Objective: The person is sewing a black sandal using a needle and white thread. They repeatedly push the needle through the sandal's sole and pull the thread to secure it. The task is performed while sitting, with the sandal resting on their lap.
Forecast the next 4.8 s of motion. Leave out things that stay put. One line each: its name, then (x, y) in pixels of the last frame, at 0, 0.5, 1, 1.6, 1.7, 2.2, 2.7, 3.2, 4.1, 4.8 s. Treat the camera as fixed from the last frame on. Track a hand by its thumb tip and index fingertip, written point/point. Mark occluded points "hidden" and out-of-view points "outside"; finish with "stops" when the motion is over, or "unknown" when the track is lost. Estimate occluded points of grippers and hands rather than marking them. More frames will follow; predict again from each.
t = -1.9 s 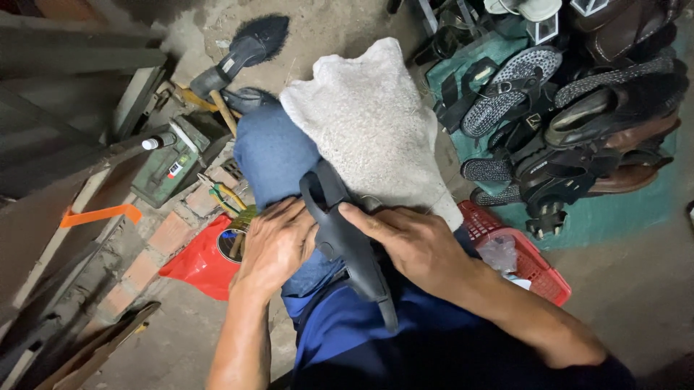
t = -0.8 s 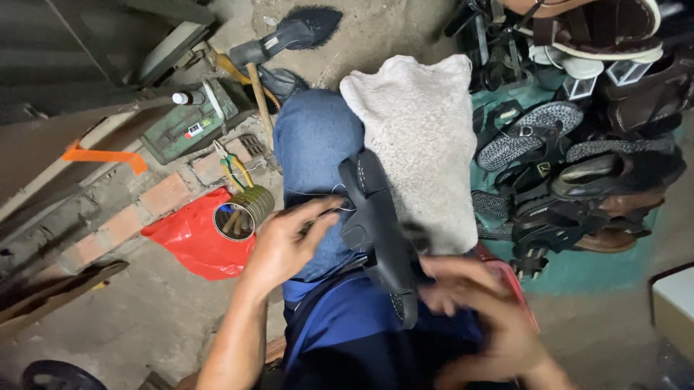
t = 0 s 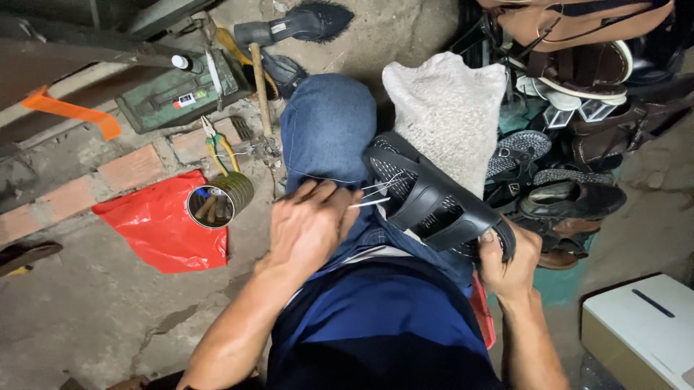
black sandal: (436, 200) (448, 201) (446, 176) (417, 194) (389, 189) (396, 190) (393, 188) (425, 184) (461, 197) (472, 200)
sewing awl needle: (367, 203) (390, 194) (225, 211) (71, 227) (102, 215) (349, 160) (358, 168) (376, 190) (412, 233) (414, 242)
white thread: (363, 187) (381, 181) (333, 183) (269, 181) (312, 168) (260, 179) (369, 168) (310, 168) (326, 187) (334, 180)
left hand: (360, 201)/(340, 215) (367, 195)/(378, 179) (290, 222)/(290, 235) (86, 230)/(79, 239) (115, 225)/(100, 216) (351, 169)/(355, 155) (345, 166)/(355, 165) (369, 177)/(380, 172) (419, 219)/(432, 221) (402, 234)/(444, 204)
right hand: (486, 234)/(492, 254) (508, 234)/(507, 256) (484, 205)/(487, 231) (445, 278)/(454, 218) (557, 203)/(548, 214) (422, 178)/(422, 155) (539, 190)/(519, 190) (457, 265)/(469, 167) (521, 215)/(495, 199) (588, 188)/(561, 182)

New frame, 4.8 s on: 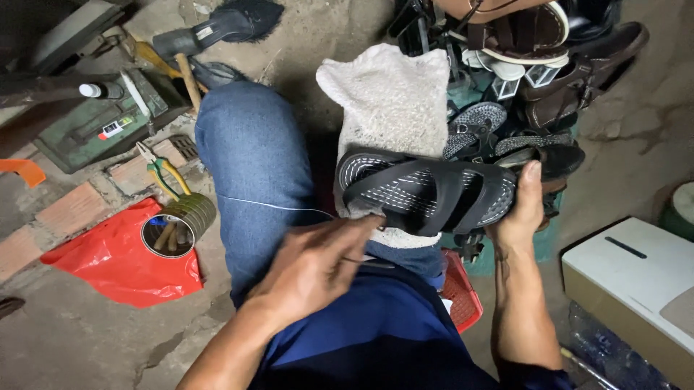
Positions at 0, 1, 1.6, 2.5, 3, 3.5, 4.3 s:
black sandal: (425, 193) (434, 196) (435, 196) (360, 209) (323, 219) (317, 225) (331, 223)
sewing awl needle: (358, 260) (386, 204) (388, 203) hidden hidden hidden hidden
left hand: (348, 251)/(381, 216) (368, 245)/(388, 212) (366, 243)/(386, 210) (310, 202)/(305, 224) (309, 186)/(306, 198) (303, 191)/(307, 179) (308, 214)/(300, 205)
right hand: (533, 167)/(508, 162) (481, 209)/(473, 187) (479, 209)/(470, 187) (362, 263)/(382, 205) (436, 168)/(442, 154) (412, 228)/(402, 224) (380, 199)/(359, 166)

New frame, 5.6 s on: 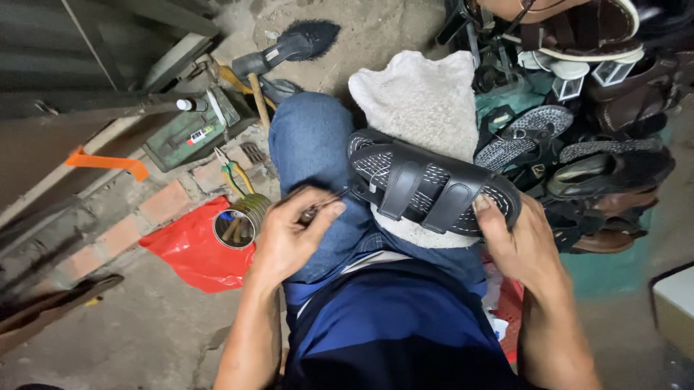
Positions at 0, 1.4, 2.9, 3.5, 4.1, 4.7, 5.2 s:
black sandal: (432, 184) (424, 177) (442, 173) (443, 172) (390, 200) (366, 207) (370, 213)
sewing awl needle: (325, 203) (339, 194) (374, 190) (348, 188) (103, 247) (323, 193) (341, 205)
white thread: (354, 191) (356, 187) (370, 180) (280, 202) (270, 199) (330, 188) (336, 203)
left hand: (341, 209)/(341, 206) (359, 197)/(354, 215) (352, 198)/(361, 174) (367, 189)/(368, 190) (106, 247)/(105, 250) (327, 202)/(326, 186) (330, 211)/(335, 208)
right hand: (484, 202)/(478, 207) (470, 192)/(484, 219) (495, 203)/(498, 218) (498, 203)/(499, 221) (501, 189)/(505, 206) (387, 198)/(385, 184) (465, 208)/(462, 224)

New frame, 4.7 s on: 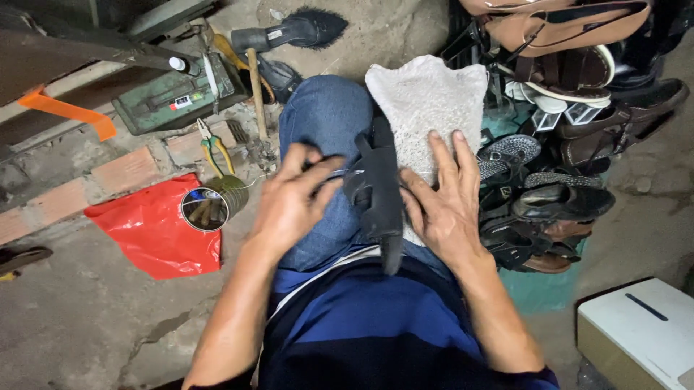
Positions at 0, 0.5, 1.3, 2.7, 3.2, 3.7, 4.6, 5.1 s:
black sandal: (380, 193) (383, 200) (465, 205) (474, 205) (452, 211) (378, 204) (386, 208) (362, 214)
sewing awl needle: (338, 173) (354, 188) (400, 201) (410, 199) hidden hidden hidden (289, 199)
white thread: (342, 171) (347, 186) (334, 175) (334, 175) (334, 175) (334, 175) (363, 193) (378, 202)
left hand: (340, 183)/(342, 166) (342, 193)/(347, 190) (363, 242)/(381, 213) (404, 228)/(425, 199) (410, 212)/(420, 209) (357, 188)/(358, 199) (364, 200)/(352, 194) (313, 219)/(274, 213)
right hand: (403, 187)/(403, 173) (480, 205)/(471, 221) (534, 211)/(513, 232) (510, 233)/(507, 206) (482, 247)/(495, 227) (471, 209)/(479, 203) (427, 195)/(419, 173) (441, 226)/(443, 234)

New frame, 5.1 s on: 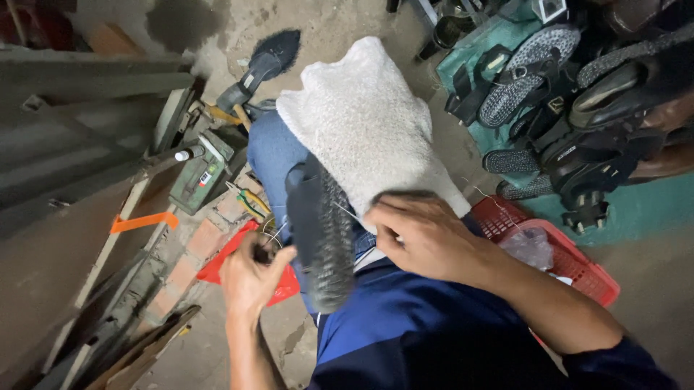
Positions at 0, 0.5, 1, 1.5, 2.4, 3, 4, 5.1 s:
black sandal: (321, 233) (347, 211) (391, 177) (393, 174) (375, 180) (362, 184) (381, 177) (360, 191)
sewing awl needle: (271, 238) (310, 224) (303, 226) (321, 227) (229, 251) (191, 261) (327, 231) (300, 210)
white thread: (345, 210) (275, 210) (269, 213) (258, 217) (294, 220) (310, 197) (279, 223) hidden
left hand: (293, 249)/(268, 253) (350, 227)/(309, 216) (319, 222)/(319, 214) (337, 228)/(336, 229) (259, 272)/(266, 272) (192, 268)/(187, 259) (342, 220)/(342, 213) (300, 235)/(291, 207)
right hand: (384, 223)/(383, 233) (374, 250)/(368, 195) (442, 176)/(440, 172) (445, 179)/(469, 196) (417, 193)/(427, 203) (393, 208)/(412, 205) (542, 90)/(553, 134) (394, 226)/(398, 192)

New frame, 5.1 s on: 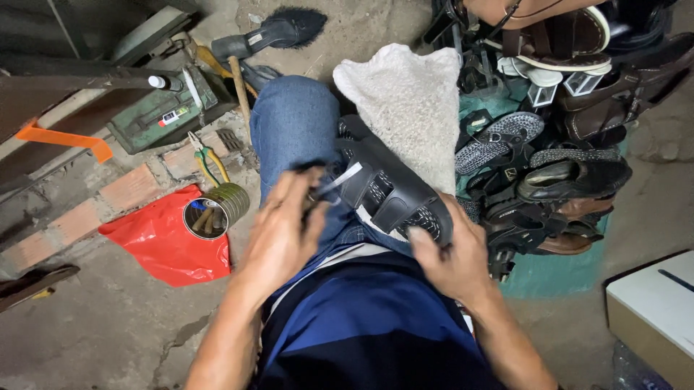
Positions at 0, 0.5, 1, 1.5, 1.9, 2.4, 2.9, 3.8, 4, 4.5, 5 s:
black sandal: (390, 184) (409, 189) (441, 180) (438, 178) (439, 178) (428, 191) (407, 193) (343, 204) (354, 202) (354, 202) (318, 206)
sewing awl needle: (334, 182) (357, 207) (375, 204) (410, 185) (411, 186) hidden hidden hidden hidden hidden (242, 208)
white thread: hidden (304, 191) (304, 191) (304, 191) (304, 191) hidden hidden (377, 183) (400, 235) (364, 211) (340, 194)
left hand: (325, 207)/(327, 176) (340, 233)/(354, 200) (347, 235)/(364, 215) (384, 222)/(400, 185) (387, 223)/(401, 187) (355, 216)/(367, 207) (366, 197)/(366, 216) (332, 186)/(329, 172) (341, 202)/(310, 206) (330, 196)/(311, 202) (261, 220)/(230, 229)
right hand: (415, 226)/(427, 196) (430, 225)/(411, 241) (497, 191)/(493, 171) (495, 188)/(490, 174) (497, 189)/(494, 173) (454, 224)/(450, 217) (428, 235)/(436, 205) (415, 182)/(412, 187) (439, 227)/(414, 223) (393, 201)/(382, 161) (399, 216)/(390, 198)

